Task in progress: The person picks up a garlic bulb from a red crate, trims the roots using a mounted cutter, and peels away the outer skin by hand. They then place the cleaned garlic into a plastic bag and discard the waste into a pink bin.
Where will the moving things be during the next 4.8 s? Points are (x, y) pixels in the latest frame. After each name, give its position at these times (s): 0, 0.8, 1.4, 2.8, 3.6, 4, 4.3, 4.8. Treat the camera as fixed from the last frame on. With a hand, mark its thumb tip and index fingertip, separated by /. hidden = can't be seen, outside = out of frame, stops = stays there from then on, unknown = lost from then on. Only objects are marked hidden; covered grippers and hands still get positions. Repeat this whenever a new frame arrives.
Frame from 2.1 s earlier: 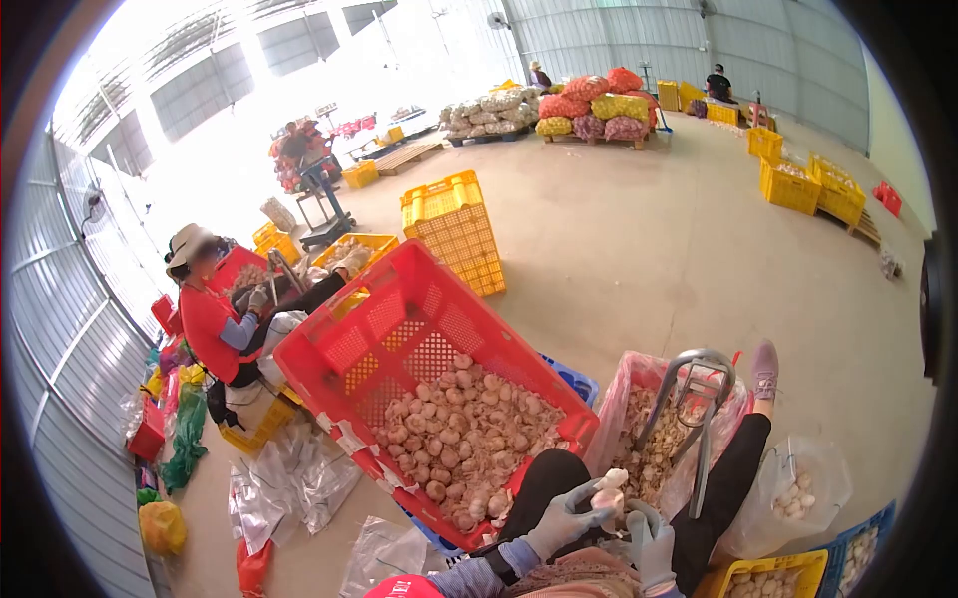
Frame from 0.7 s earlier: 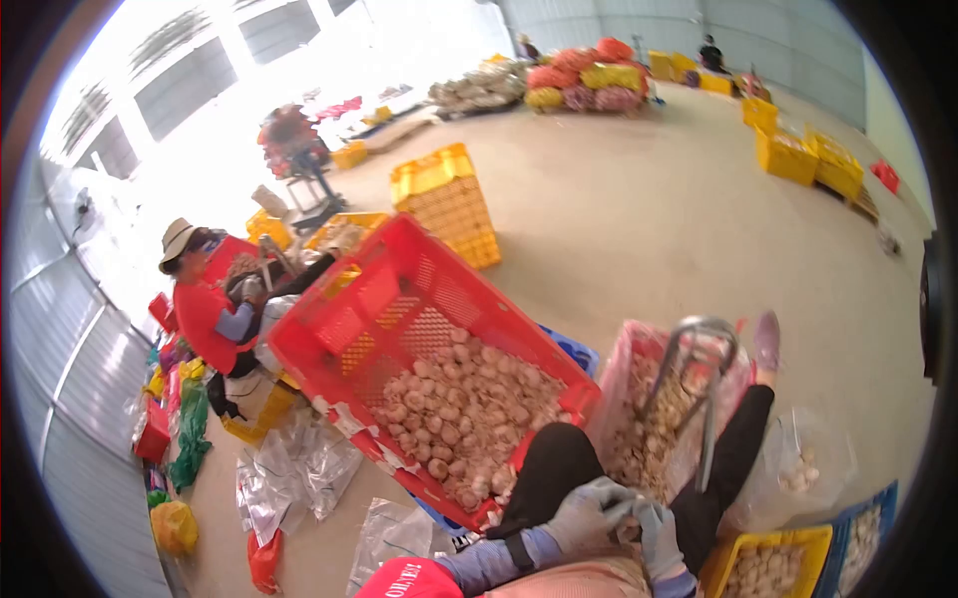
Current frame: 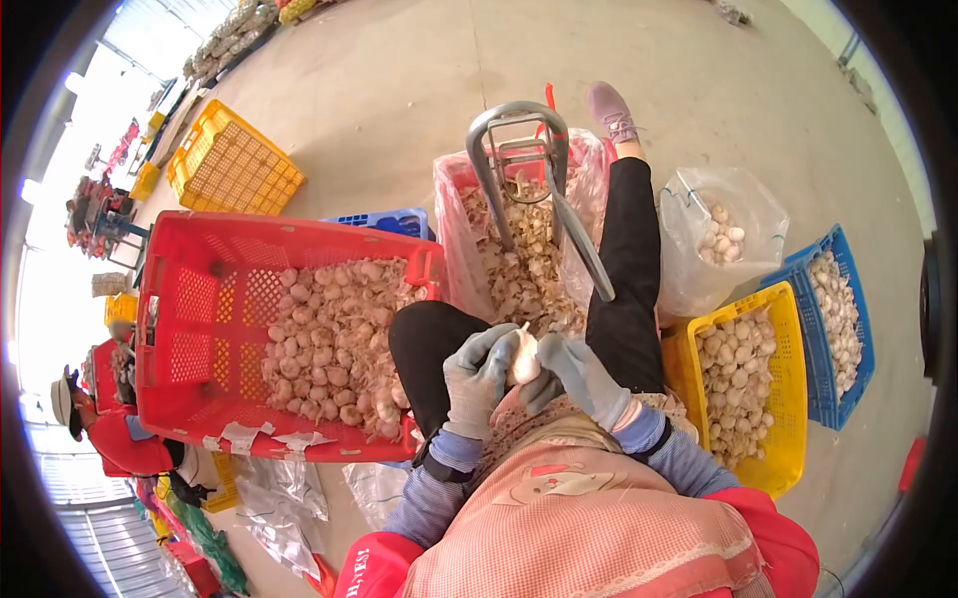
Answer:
white garlic bulb: (521, 356) (558, 347) (552, 359) (763, 194) hidden hidden hidden hidden
clear plastic bag of garlic: (718, 239) (718, 239) (718, 239) (718, 239) (718, 270) (712, 275) (708, 259) (708, 259)
left hand: (507, 338)/(512, 331) (534, 340)/(537, 323) (536, 336)/(538, 328) (431, 321)/(427, 306) (439, 318)/(433, 301) (440, 316)/(432, 301) (418, 329)/(411, 313) (440, 322)/(434, 308)
right hand: (545, 343)/(528, 363) (583, 317)/(554, 362) (575, 334)/(547, 360) (766, 209)/(764, 183) (682, 362)/(678, 349) (711, 225)/(698, 234) (660, 50)/(643, 52) (772, 241)/(773, 239)

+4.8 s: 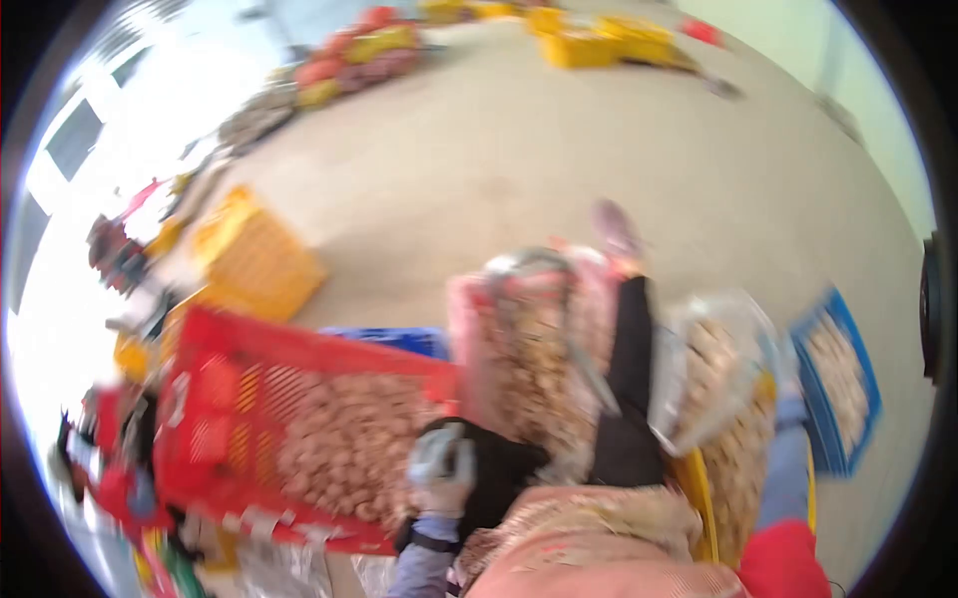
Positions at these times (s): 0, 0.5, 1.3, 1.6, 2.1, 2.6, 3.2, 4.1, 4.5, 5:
clear plastic bag of garlic: (713, 368) (713, 368) (709, 348) (712, 363) (700, 357) (709, 360) stops
left hand: (463, 444)/(458, 432) (463, 437)/(455, 424) (448, 429)/(443, 421) (449, 427)/(444, 419) (450, 416)/(446, 407) (450, 420)/(444, 412) (454, 423)/(447, 414) (451, 426)/(445, 416) (450, 425)/(444, 417) (419, 422)/(413, 412)
right hand: (767, 335)/(769, 331) (748, 293)/(749, 283) (680, 339)/(695, 327) (691, 329)/(699, 336) (701, 293)/(703, 289) (719, 334)/(702, 287) (833, 523)/(828, 372) (682, 362)/(684, 335) (721, 329)/(739, 318) (611, 402)/(610, 371)

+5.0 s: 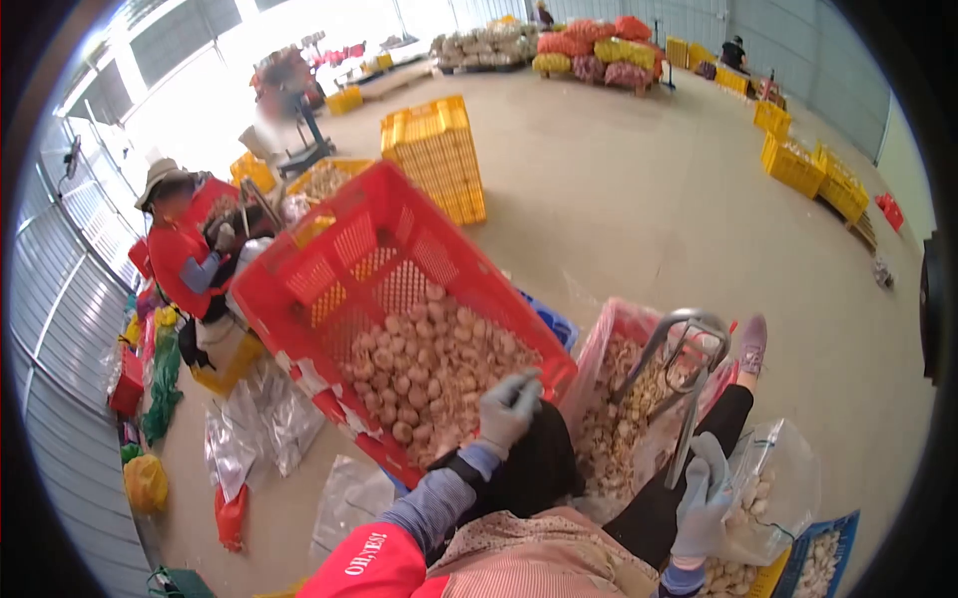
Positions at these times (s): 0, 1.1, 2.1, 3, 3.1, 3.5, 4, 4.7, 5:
papery garlic bulb: hidden hidden (433, 360) (458, 376) (465, 372) (584, 441) (630, 457) (602, 482) (609, 493)
papery garlic bulb: hidden hidden (436, 388) (443, 400) (447, 398) (548, 452) (565, 479) hidden hidden
metal cutter lever: (683, 440) (692, 403) (690, 416) (693, 414) (691, 414) (685, 438) stops
left hand: (536, 389)/(535, 378) (415, 343)/(394, 319) (413, 359)/(423, 358) (436, 385)/(447, 378) (440, 384)/(454, 376) (547, 432)/(572, 433) (584, 461)/(595, 444) (599, 503)/(610, 458) (600, 513)/(622, 472)
right hand: (703, 464)/(713, 441) (660, 416)/(683, 411) (676, 444)/(693, 427) (672, 442)/(693, 431) (670, 443)/(696, 427) (567, 456)/(592, 414) (657, 441)/(623, 441) (625, 457)/(606, 458) (625, 468)/(605, 467)

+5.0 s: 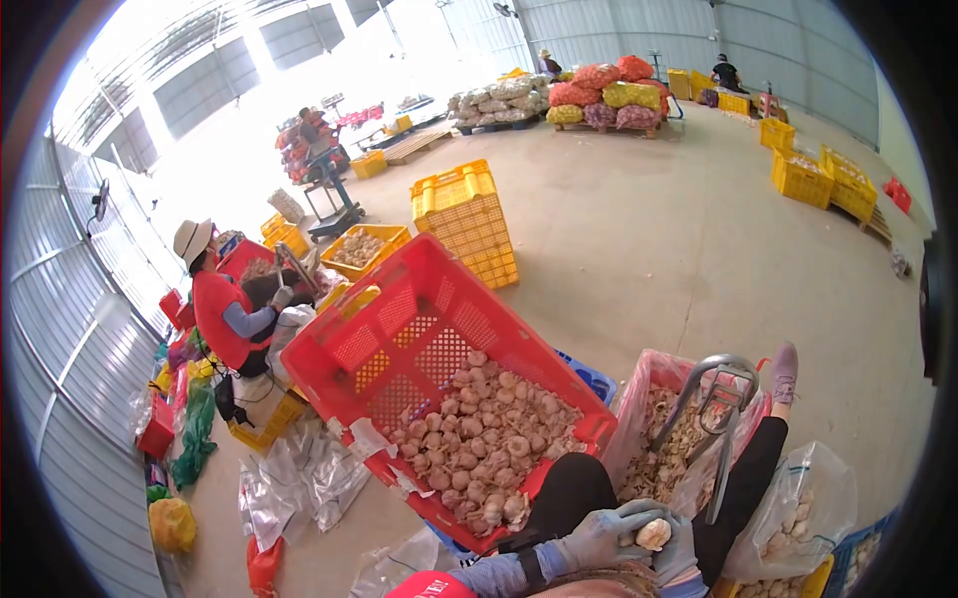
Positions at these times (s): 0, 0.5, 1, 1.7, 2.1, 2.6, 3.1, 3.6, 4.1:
papery garlic bulb: (653, 534) (662, 550) (655, 492) (646, 500) (660, 495) (653, 488) (668, 472) (696, 449) (701, 443)
papery garlic bulb: hidden hidden (638, 524) (627, 533) (642, 529) (635, 521) (658, 504) (681, 467) (690, 471)
left hand: (645, 553)/(664, 513) (651, 568)/(677, 528) (659, 506)/(659, 478) (647, 514)/(649, 484) (661, 510)/(662, 483) (656, 499)/(657, 476) (673, 486)/(671, 458) (701, 462)/(695, 437) (707, 454)/(703, 439)
right hand: (666, 510)/(648, 511) (674, 519)/(646, 521) (635, 526)/(637, 513) (701, 502)/(726, 483) (711, 494)/(709, 493) (712, 493)/(708, 498) (711, 498)/(708, 505) stops

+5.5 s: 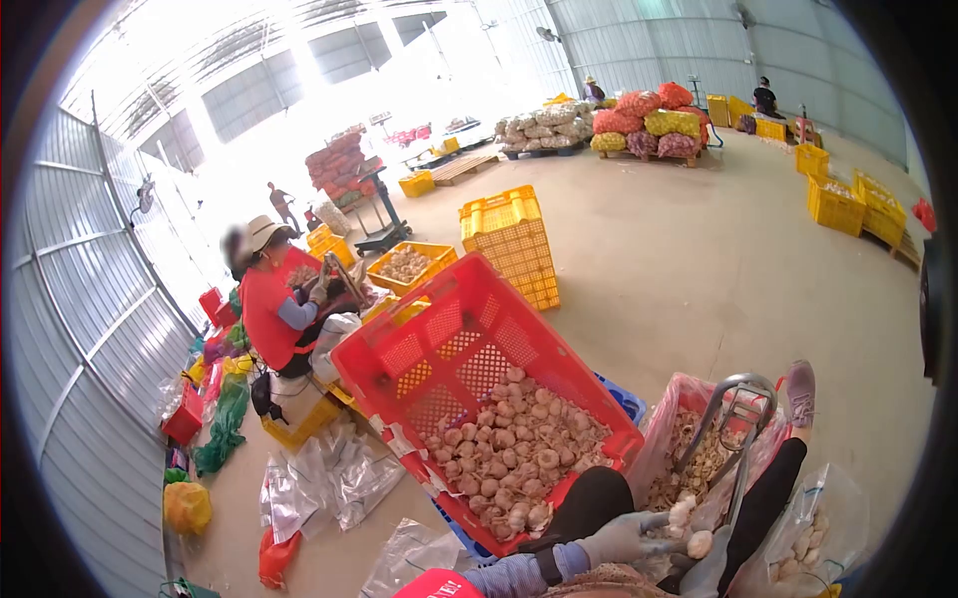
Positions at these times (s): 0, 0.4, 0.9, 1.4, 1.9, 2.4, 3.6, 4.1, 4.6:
papery garlic bulb: (699, 544) (669, 540) (664, 559) (666, 498) (709, 471) (706, 475) (684, 520) (697, 528) (678, 531)
papery garlic bulb: (674, 529) (657, 549) (637, 571) (652, 527) (694, 494) (690, 495) hidden hidden hidden
metal cutter lever: (739, 486) (739, 486) (739, 486) (739, 486) (759, 486) (743, 481) (739, 491) stops
left hand: (673, 542)/(675, 523) (675, 550)/(682, 536) (672, 551)/(658, 563) (668, 509)/(671, 499) (700, 466)/(722, 469) (696, 469)/(720, 467) (678, 527)/(682, 521) (683, 531)/(685, 526) (675, 548)/(672, 538)
right hand: (720, 523)/(689, 531) (684, 533)/(681, 537) (686, 525)/(673, 530) (737, 501)/(761, 482) (777, 484)/(742, 494) (737, 497)/(755, 478) (694, 532)/(685, 535) (724, 511)/(686, 526) (689, 529)/(678, 535)

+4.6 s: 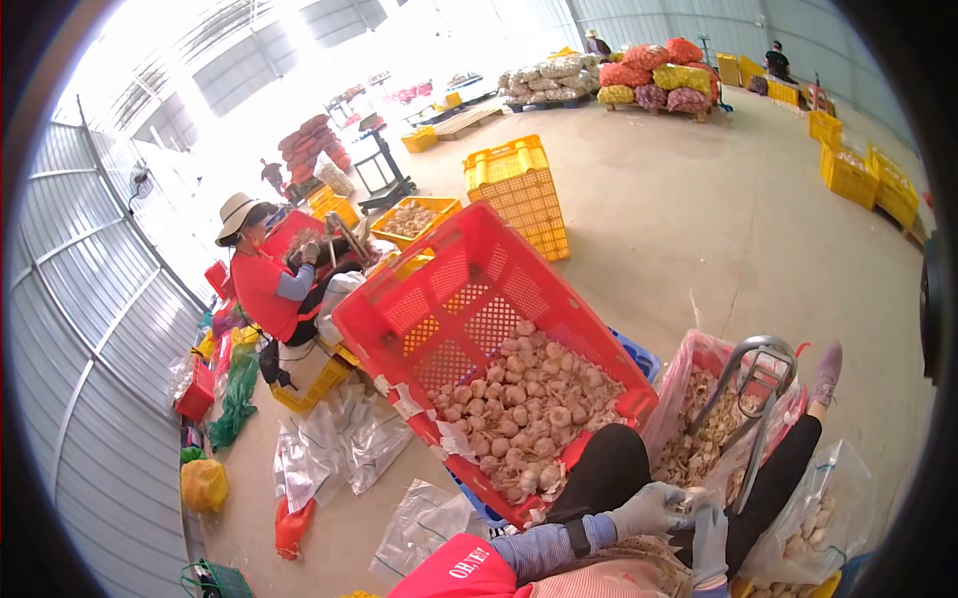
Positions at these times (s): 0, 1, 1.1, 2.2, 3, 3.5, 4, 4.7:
papery garlic bulb: (693, 501) (723, 506) (739, 508) hidden hidden hidden hidden hidden
papery garlic bulb: hidden (667, 482) (666, 484) (709, 477) (703, 480) (698, 445) (729, 428) (732, 421)
metal cutter lever: (753, 460) (753, 460) (753, 460) (753, 460) (753, 460) (761, 442) (764, 448) (750, 452)
left hand: (689, 519)/(686, 507) (678, 449)/(681, 456) (679, 447)/(687, 456) (701, 491)/(717, 458) (705, 504)/(714, 459) (698, 452)/(697, 423) (729, 438)/(728, 416) (735, 426)/(733, 419)
right hand: (704, 500)/(692, 504) (758, 488)/(714, 487) (781, 493)/(738, 485) (722, 480)/(728, 469) (727, 479)/(705, 469) (746, 469)/(762, 457) (750, 478)/(745, 476) (736, 477)/(746, 471)

